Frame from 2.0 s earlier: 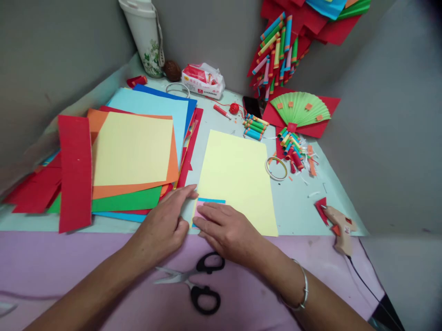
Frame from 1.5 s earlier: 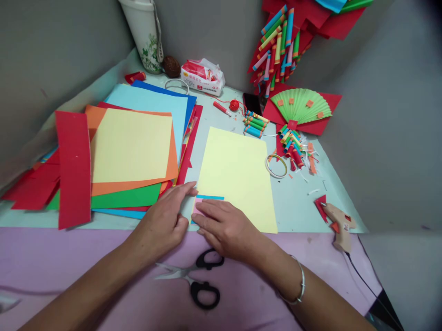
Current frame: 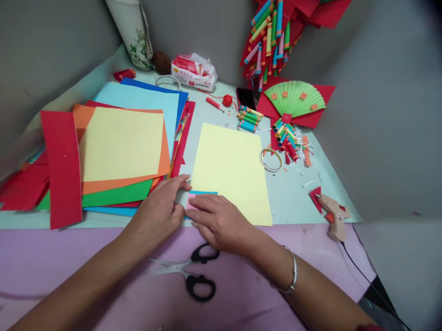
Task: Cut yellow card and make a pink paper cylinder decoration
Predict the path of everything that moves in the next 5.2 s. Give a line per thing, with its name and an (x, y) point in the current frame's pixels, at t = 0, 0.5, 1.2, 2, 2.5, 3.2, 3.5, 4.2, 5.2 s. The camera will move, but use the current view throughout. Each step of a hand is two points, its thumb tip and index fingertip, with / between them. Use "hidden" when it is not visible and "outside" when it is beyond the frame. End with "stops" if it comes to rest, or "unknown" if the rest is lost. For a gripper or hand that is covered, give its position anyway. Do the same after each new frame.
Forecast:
small pink paper with blue edges: (200, 201) (202, 201) (201, 203) (201, 204) (201, 204) (203, 202) (202, 212) (200, 207) (200, 207)
left hand: (177, 204)/(190, 178) (181, 196)/(196, 182) (182, 187)/(193, 187) (187, 184)/(195, 183) (186, 184)/(195, 182) stops
right hand: (196, 223)/(185, 216) (196, 224)/(186, 216) (197, 223)/(184, 217) (197, 223)/(186, 218) (197, 224)/(186, 219) (206, 220)/(195, 217) (209, 222)/(202, 227) (214, 210)/(204, 217) (214, 210)/(203, 217)

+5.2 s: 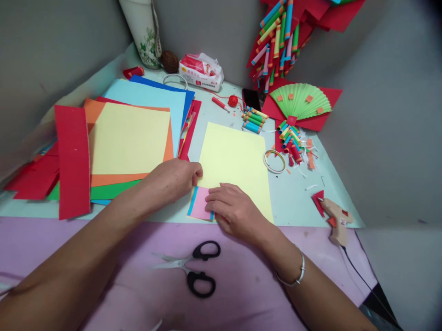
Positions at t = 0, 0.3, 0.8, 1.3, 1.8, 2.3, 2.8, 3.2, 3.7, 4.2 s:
right hand: (217, 207)/(205, 213) (208, 214)/(207, 217) (193, 225)/(196, 208) (197, 225)/(194, 209) (201, 222)/(194, 209) stops

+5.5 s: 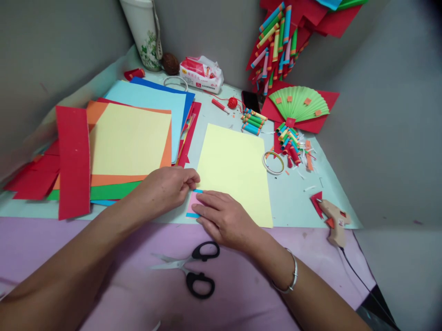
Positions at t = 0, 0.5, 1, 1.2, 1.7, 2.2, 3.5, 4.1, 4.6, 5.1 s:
small pink paper with blue edges: (201, 204) (204, 209) (271, 162) (275, 158) stops
pale yellow card sheet: (232, 173) (232, 173) (232, 173) (232, 173) (232, 173) (231, 172) (232, 164) (233, 164) stops
left hand: (184, 185)/(196, 184) (182, 187)/(195, 186) (182, 189)/(196, 190) (182, 189)/(196, 189) (185, 190)/(198, 189) (181, 191)/(197, 190) (195, 186)/(189, 187) (197, 185)/(188, 187) (198, 182)/(192, 183) (198, 181)/(194, 181)
right hand: (200, 219)/(192, 209) (197, 228)/(194, 215) (280, 158)/(274, 156) (287, 151)/(284, 150) (232, 234)/(232, 208) (239, 222)/(233, 216) (260, 201)/(259, 190) (266, 192)/(273, 202) stops

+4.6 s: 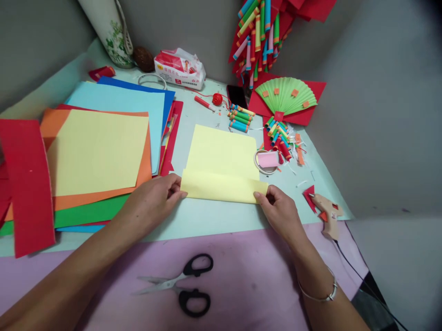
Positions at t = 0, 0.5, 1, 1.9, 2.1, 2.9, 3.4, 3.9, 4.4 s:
left hand: (185, 192)/(178, 194) (185, 191)/(181, 191) (184, 190)/(181, 189) (183, 189)/(182, 183) (184, 189)/(182, 181) (190, 204)/(200, 200) (192, 205)/(204, 196) (189, 209)/(203, 198) (193, 216)/(205, 196)

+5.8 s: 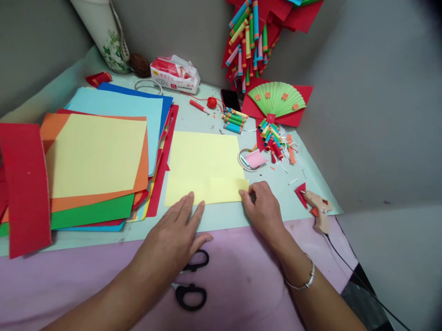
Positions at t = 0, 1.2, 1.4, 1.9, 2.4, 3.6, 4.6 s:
small pink paper with blue edges: (256, 159) (256, 159) (256, 159) (256, 159) (256, 159) (256, 159) (276, 147)
left hand: (208, 234)/(203, 203) (216, 238)/(214, 202) (215, 237)/(214, 202) (215, 236)/(213, 202) (209, 235)/(200, 204) (188, 236)/(179, 208) (185, 236)/(177, 209)
right hand: (245, 192)/(249, 196) (243, 205)/(233, 193) (234, 210)/(224, 201) (225, 215)/(216, 203) (248, 212)/(239, 203) (203, 220)/(196, 209) (270, 156)/(268, 153)

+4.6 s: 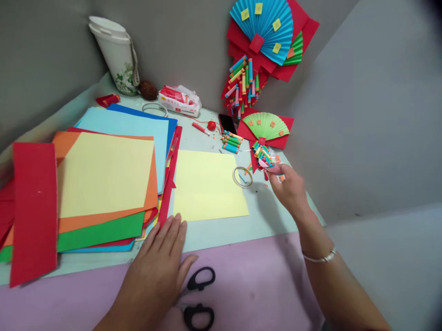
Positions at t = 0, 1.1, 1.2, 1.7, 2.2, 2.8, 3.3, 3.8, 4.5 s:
small pink paper with blue edges: (275, 170) (191, 208) (190, 209) (190, 210) (192, 210) (192, 213) (191, 211) (188, 211) (187, 211)
left hand: (193, 253)/(186, 225) (188, 255)/(190, 230) (190, 255)/(191, 230) (189, 255)/(190, 230) (188, 255)/(188, 226) (190, 256)/(189, 228) (185, 259)/(183, 234) (184, 260)/(183, 239) (183, 258)/(185, 235)
right hand: (267, 175)/(265, 172) (198, 209)/(191, 194) (198, 210)/(189, 193) (198, 202)/(191, 192) (202, 216)/(200, 205) (195, 231)/(186, 215) (186, 227)/(182, 213) (185, 228)/(178, 214) (184, 227)/(176, 215)

